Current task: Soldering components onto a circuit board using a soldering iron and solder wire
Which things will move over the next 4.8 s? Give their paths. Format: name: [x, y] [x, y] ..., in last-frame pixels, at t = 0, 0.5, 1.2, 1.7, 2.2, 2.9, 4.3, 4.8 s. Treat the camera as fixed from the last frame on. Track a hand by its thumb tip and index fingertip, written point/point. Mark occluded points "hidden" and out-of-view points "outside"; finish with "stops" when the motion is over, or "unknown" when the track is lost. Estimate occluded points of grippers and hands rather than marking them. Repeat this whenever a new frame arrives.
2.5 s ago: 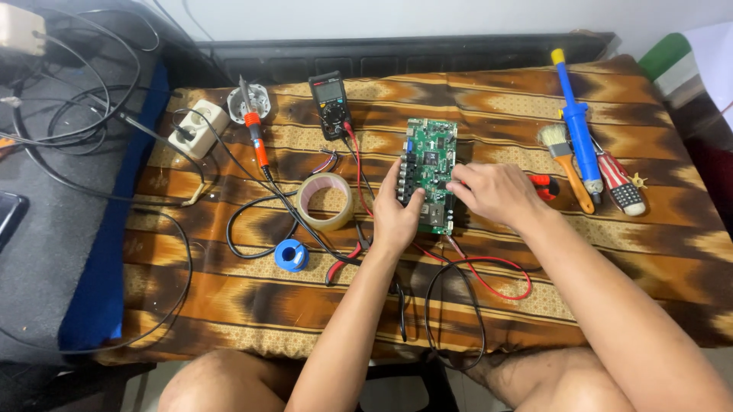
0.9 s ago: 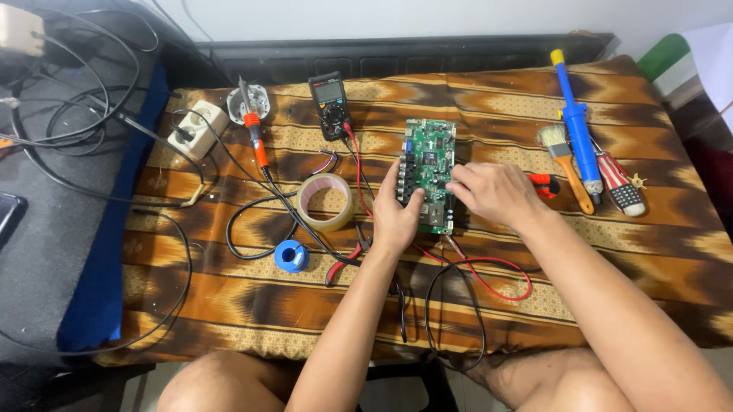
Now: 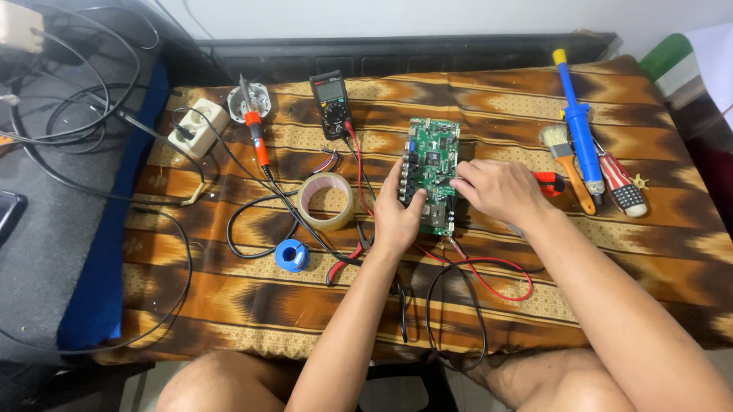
orange soldering iron: [254, 128] [254, 128] [254, 128] [254, 128] [254, 128] [254, 128] [254, 128] [245, 111]
red utility knife: [543, 177] [546, 180] [554, 186] [567, 186] [544, 201] [574, 245] stops
orange-handled paintbrush: [567, 166] [567, 166] [567, 166] [567, 166] [567, 166] [561, 167] [549, 175] [547, 171]
left hand: [423, 192]/[401, 158] [424, 193]/[402, 157] [423, 191]/[401, 157] [424, 191]/[402, 157] [416, 180]/[400, 157] [413, 183]/[400, 156] [417, 184]/[392, 160] [268, 126]/[249, 123]
right hand: [455, 184]/[468, 182] [456, 184]/[469, 182] [450, 192]/[462, 187] [455, 183]/[464, 181] [516, 176]/[524, 178] [563, 184]/[575, 180] [547, 185]/[556, 173] [541, 166]/[553, 154]

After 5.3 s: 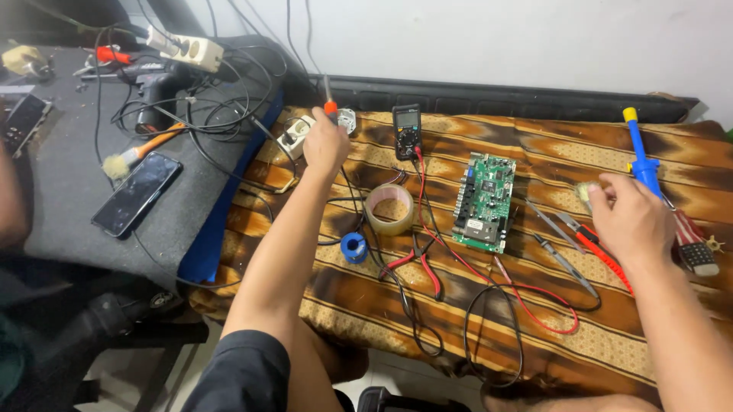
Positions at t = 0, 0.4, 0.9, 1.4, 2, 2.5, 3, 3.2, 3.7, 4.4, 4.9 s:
orange soldering iron: [331, 118] [443, 137] [501, 184] [595, 171] [560, 177] [628, 158] outside outside [712, 128] [505, 172] [521, 179]
blue solder wire spool: [355, 247] [355, 247] [355, 247] [361, 249] [376, 239] [390, 270] [289, 263] [284, 270] [303, 278] [447, 236] [456, 256]
orange-handled paintbrush: [589, 197] [612, 223] stops
left hand: [338, 127]/[326, 122] [446, 157]/[430, 140] [492, 198]/[477, 192] [352, 230]/[352, 213] [381, 228]/[382, 232] [409, 258]/[402, 261] [312, 247]/[304, 255] [310, 257]/[295, 268] [331, 270]/[322, 274] [457, 216]/[455, 222] [462, 238]/[474, 238]
right hand: [594, 188]/[600, 179] [513, 187]/[508, 156] [488, 194]/[494, 177] [582, 167]/[585, 153] [550, 190]/[545, 169] [631, 159]/[620, 148] outside outside [690, 129]/[692, 116] [483, 187]/[485, 172] [506, 186]/[503, 175]

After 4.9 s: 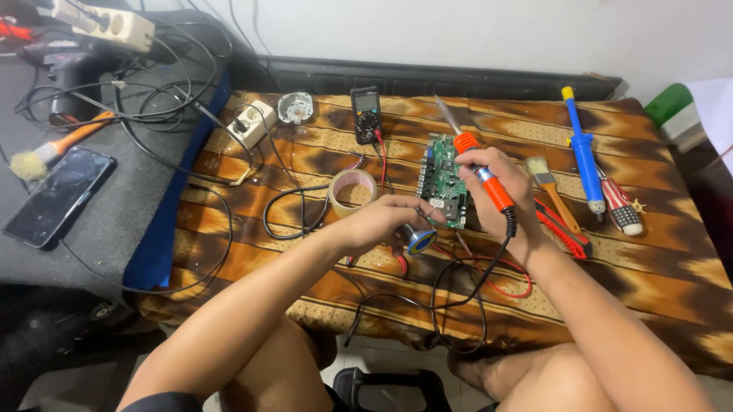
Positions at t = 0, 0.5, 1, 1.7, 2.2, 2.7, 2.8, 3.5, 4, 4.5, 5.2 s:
orange soldering iron: [476, 160] [548, 164] [547, 188] [538, 189] stops
blue solder wire spool: [419, 239] [413, 184] hidden hidden hidden hidden hidden hidden hidden hidden hidden
left hand: [424, 222]/[435, 221] [424, 186]/[415, 183] [428, 189]/[420, 186] [431, 193]/[423, 190] [430, 193]/[422, 190] [431, 193]/[422, 191] [431, 194]/[423, 192] stops
right hand: [463, 168]/[459, 158] [556, 158]/[544, 148] [562, 176]/[542, 179] [547, 176]/[532, 180] stops

